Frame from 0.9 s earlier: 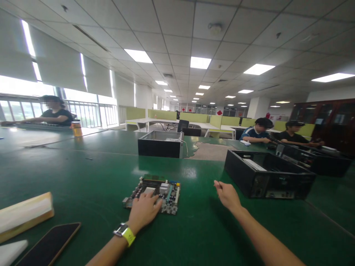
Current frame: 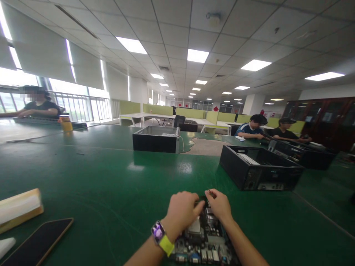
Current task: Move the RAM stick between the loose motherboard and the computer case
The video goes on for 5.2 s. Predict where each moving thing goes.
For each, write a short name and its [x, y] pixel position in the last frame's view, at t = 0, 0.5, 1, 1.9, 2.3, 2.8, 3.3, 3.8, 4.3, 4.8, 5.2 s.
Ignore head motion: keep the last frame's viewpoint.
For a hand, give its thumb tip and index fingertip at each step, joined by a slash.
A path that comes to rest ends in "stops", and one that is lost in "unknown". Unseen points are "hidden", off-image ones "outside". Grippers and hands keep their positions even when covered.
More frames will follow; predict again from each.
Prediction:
loose motherboard: [200, 232] [199, 233] [199, 234] [199, 234] [199, 234] [200, 234] [201, 233] [203, 230] [166, 196] [121, 180] [119, 181]
black computer case with blue fan: [260, 168] [260, 168] [260, 168] [260, 168] [260, 168] [260, 168] [260, 168] [260, 168] [259, 168] [259, 170] [244, 182]
green RAM stick: [210, 194] [208, 195] [208, 195] [208, 195] [208, 195] [208, 195] [210, 196] [229, 168] [244, 159] [244, 166] [222, 183]
left hand: [203, 203]/[196, 207] [178, 203]/[178, 202] [178, 200]/[178, 201] [177, 201]/[178, 202] [178, 202]/[179, 202] [178, 203]/[180, 203] [221, 236]/[213, 232] outside/[224, 251] [182, 205]/[179, 203] [132, 185]/[131, 180] [169, 171]/[169, 164]
right hand: [208, 192]/[207, 196] [207, 195]/[207, 200] [207, 196]/[208, 203] [206, 196]/[208, 203] [206, 195]/[208, 202] [206, 196]/[207, 202] [207, 193]/[207, 200] [225, 168]/[222, 170] [245, 157]/[247, 162] [244, 158]/[249, 164] [223, 171]/[227, 183]

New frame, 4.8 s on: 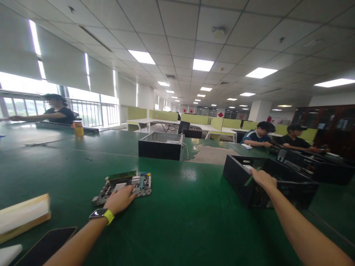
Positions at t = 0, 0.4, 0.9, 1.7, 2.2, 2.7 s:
black computer case with blue fan: [267, 183] [252, 198] [223, 236] [212, 236] stops
green RAM stick: [251, 177] [227, 197] [197, 210] hidden hidden hidden
left hand: [135, 193]/[135, 188] [173, 181]/[173, 174] [211, 171]/[209, 173] [186, 217]/[191, 208] [189, 215]/[191, 207] unknown
right hand: [251, 169]/[256, 176] [229, 184]/[233, 196] [188, 214]/[182, 225] [213, 200]/[214, 204] [212, 209]/[215, 207] [214, 210]/[217, 213]

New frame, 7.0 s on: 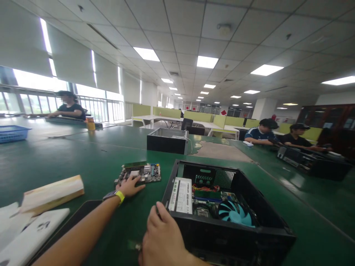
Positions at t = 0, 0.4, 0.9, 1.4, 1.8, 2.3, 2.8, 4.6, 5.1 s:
loose motherboard: hidden [142, 172] [186, 196] [194, 208] [193, 206] [195, 203] [156, 174] [149, 165] [149, 165]
black computer case with blue fan: [222, 212] [238, 188] [260, 175] [260, 175] [260, 175] [261, 175] [259, 176] [207, 206] [207, 206]
green RAM stick: [136, 247] [183, 193] [218, 168] [202, 187] [200, 187] [236, 158] hidden hidden [212, 153]
right hand: [135, 259]/[141, 241] [183, 197]/[186, 194] [219, 173]/[217, 168] [201, 187]/[202, 183] [200, 188]/[201, 188] [232, 159]/[235, 160] [234, 162]/[241, 166] [212, 192]/[210, 188] [207, 160]/[202, 167]

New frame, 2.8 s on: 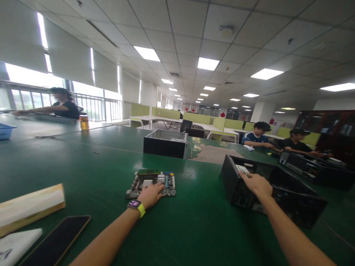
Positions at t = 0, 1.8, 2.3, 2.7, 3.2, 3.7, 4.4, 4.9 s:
loose motherboard: [153, 185] [142, 180] [142, 180] [142, 176] [144, 177] [173, 204] [190, 228] [191, 228]
black computer case with blue fan: [269, 190] [210, 227] [210, 227] [212, 222] [248, 195] [265, 181] stops
green RAM stick: hidden hidden [218, 163] hidden hidden hidden [202, 203] [202, 203]
right hand: [241, 172]/[247, 176] [216, 206]/[213, 202] [213, 171]/[205, 179] outside/[127, 262] [200, 200]/[200, 198] [224, 191]/[220, 194] [204, 206]/[202, 203] [203, 205]/[201, 201]

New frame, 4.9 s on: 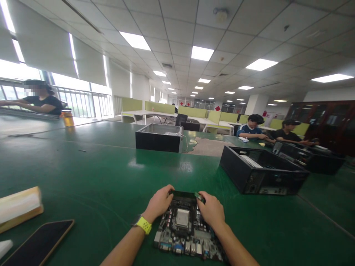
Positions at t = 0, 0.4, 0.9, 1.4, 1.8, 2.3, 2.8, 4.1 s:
loose motherboard: [186, 226] [187, 226] [187, 226] [187, 226] [193, 223] [149, 188] [122, 180] [125, 180]
black computer case with blue fan: [262, 171] [262, 171] [262, 171] [262, 171] [262, 171] [262, 171] [262, 176] [230, 226]
green RAM stick: [199, 197] [199, 197] [200, 198] [199, 197] [224, 174] hidden hidden hidden
left hand: [172, 195]/[174, 193] [170, 195]/[172, 195] [171, 196]/[174, 195] [171, 195]/[174, 192] [219, 260]/[218, 236] [163, 198]/[165, 188] [147, 177]/[146, 168] [208, 205]/[209, 200]
right hand: [199, 199]/[198, 195] [200, 198]/[197, 198] [200, 198]/[198, 199] [200, 198]/[197, 196] [222, 174]/[222, 173] [255, 165]/[253, 166] [252, 166]/[251, 168] [227, 201]/[230, 203]

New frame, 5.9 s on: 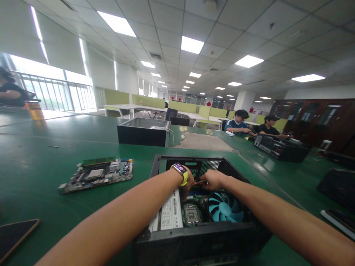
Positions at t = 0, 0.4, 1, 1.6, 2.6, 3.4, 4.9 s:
loose motherboard: [100, 174] [100, 174] [100, 175] [100, 175] [98, 176] [179, 217] [184, 218]
black computer case with blue fan: [200, 211] [200, 211] [204, 198] [230, 177] [251, 165] stops
green RAM stick: hidden hidden [159, 208] [187, 193] [185, 186] [191, 186] [209, 171]
right hand: [205, 188]/[205, 185] [191, 175]/[198, 180] outside [190, 193]/[191, 189] [187, 187]/[190, 191] [187, 188]/[193, 182] [207, 168]/[206, 168]

